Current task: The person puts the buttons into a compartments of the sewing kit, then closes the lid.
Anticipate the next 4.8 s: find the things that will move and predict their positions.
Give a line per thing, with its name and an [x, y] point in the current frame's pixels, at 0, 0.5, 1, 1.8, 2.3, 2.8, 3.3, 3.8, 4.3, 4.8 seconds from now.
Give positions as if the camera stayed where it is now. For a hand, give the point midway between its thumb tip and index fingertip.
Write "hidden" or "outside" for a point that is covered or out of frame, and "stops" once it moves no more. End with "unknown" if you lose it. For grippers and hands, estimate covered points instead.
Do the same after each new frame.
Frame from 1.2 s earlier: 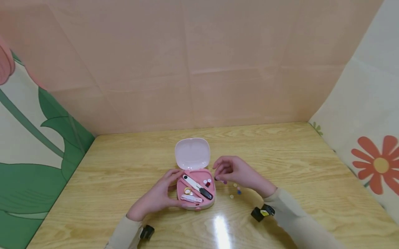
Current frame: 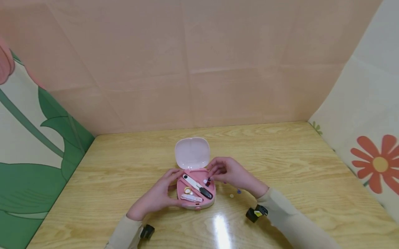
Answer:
right hand: [216, 175] [216, 176] [220, 175] [235, 174] [242, 175] [245, 176] [245, 176] [245, 181] [246, 184] [245, 185]

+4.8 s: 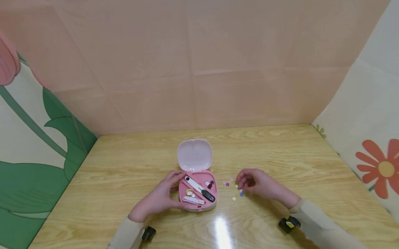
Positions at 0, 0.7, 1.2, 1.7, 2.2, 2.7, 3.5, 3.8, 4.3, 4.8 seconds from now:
pale pink button: [241, 191] [241, 191] [241, 191] [241, 190] [241, 189] [241, 187] [238, 183] [235, 182] [231, 181] [226, 180]
right hand: [248, 188] [247, 188] [247, 188] [248, 187] [248, 187] [248, 185] [245, 179] [242, 178] [238, 177] [232, 177]

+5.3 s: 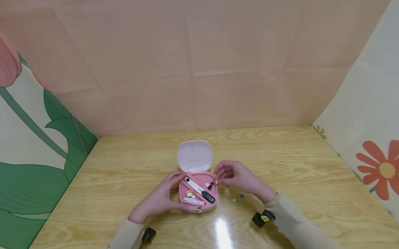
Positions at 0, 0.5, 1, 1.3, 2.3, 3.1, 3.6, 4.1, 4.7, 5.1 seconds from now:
right hand: [223, 178] [220, 180] [219, 181] [220, 181] [235, 182] [246, 189] [250, 191] [248, 193] stops

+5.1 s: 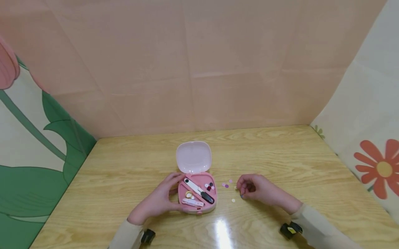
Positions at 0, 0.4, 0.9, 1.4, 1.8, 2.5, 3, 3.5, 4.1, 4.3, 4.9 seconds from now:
blue button: [242, 196] [241, 194] [238, 188] [229, 182] [222, 179] [212, 178] [209, 180] [208, 181] [193, 177] stops
right hand: [248, 194] [248, 192] [244, 186] [236, 179] [228, 176] [219, 175] [217, 176] [215, 177] [216, 176] [217, 176] [223, 175]

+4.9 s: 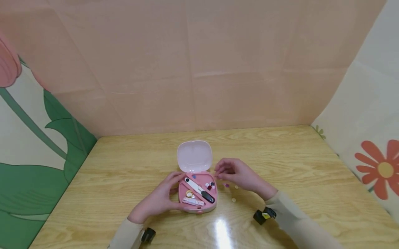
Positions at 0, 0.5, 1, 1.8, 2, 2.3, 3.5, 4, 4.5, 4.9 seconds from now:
right hand: [224, 174] [239, 175] [246, 177] [249, 181] [247, 183] [246, 184] stops

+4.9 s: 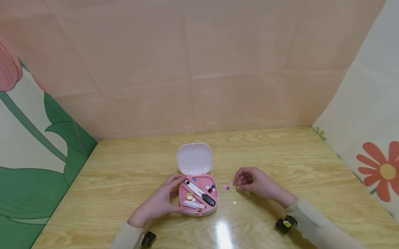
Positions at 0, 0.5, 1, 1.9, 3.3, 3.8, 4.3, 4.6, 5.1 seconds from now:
yellow button: [238, 187] [237, 184] [233, 181] [224, 175] [207, 181] [205, 187] stops
right hand: [244, 186] [245, 183] [240, 178] [231, 171] [215, 178] [217, 176] [228, 173] [233, 172] [240, 176]

